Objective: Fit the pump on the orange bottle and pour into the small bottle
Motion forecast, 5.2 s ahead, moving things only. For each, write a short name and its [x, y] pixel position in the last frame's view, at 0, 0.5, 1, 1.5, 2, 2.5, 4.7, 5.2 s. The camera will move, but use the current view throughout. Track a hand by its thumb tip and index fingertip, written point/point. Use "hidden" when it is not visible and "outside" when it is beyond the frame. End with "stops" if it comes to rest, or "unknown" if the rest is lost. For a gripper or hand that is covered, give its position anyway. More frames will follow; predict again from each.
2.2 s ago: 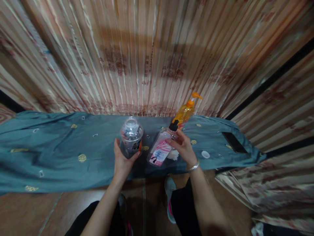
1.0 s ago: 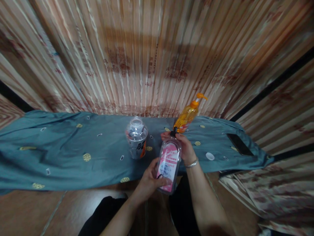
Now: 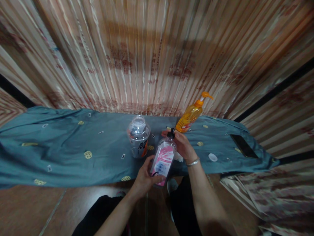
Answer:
large clear bottle with silver and orange label: [139, 138] [139, 138] [139, 138] [139, 138] [139, 138] [139, 138] [137, 137] [144, 134]
small clear bottle with pink label: [163, 160] [165, 160] [165, 161] [166, 161] [167, 162] [165, 159] hidden [179, 138]
black bottle cap: [171, 134] [173, 134] [174, 134] [176, 134] [187, 131] [198, 142] [205, 151] [205, 151]
left hand: [165, 178]/[157, 158] [166, 178]/[157, 158] [167, 178]/[156, 158] [167, 178]/[157, 158] [168, 181]/[159, 159] [167, 177]/[157, 157] [146, 152]/[132, 140] [148, 151]/[137, 140]
right hand: [173, 135]/[167, 133] [175, 134]/[171, 134] [174, 136]/[171, 134] [175, 137]/[173, 135] [189, 132]/[181, 131] [197, 142]/[198, 142] unknown

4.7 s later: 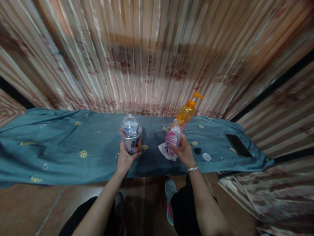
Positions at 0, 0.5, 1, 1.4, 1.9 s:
large clear bottle with silver and orange label: [131, 137] [138, 134] [138, 133] [139, 132] [141, 137]

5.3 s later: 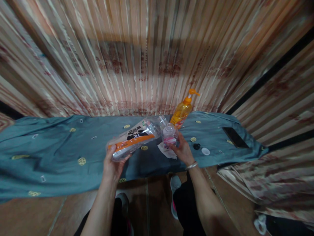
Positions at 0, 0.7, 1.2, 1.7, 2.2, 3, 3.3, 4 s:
left hand: [119, 143]/[116, 140] [116, 143]/[110, 139] [115, 142]/[112, 140] [117, 143]/[112, 144] [120, 140]/[116, 137] [124, 144]/[118, 139] [126, 144]/[114, 137] [120, 145]/[101, 133]
right hand: [166, 142]/[171, 131] [165, 143]/[170, 129] [165, 143]/[170, 130] [165, 143]/[171, 131] [160, 144]/[172, 128] [160, 140]/[169, 126] stops

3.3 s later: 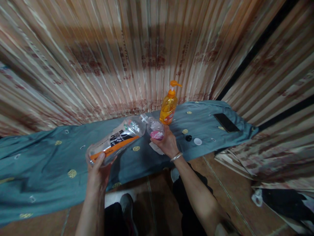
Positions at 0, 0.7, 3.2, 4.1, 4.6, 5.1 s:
large clear bottle with silver and orange label: [117, 140] [114, 143] [120, 155] [118, 155] stops
small clear bottle with pink label: [156, 128] [155, 130] [164, 134] stops
left hand: [108, 152]/[98, 146] [104, 154]/[83, 144] [113, 171]/[79, 156] [110, 170]/[72, 155] [109, 169]/[70, 152] unknown
right hand: [152, 139]/[159, 124] [151, 140]/[159, 126] [158, 141]/[162, 129] stops

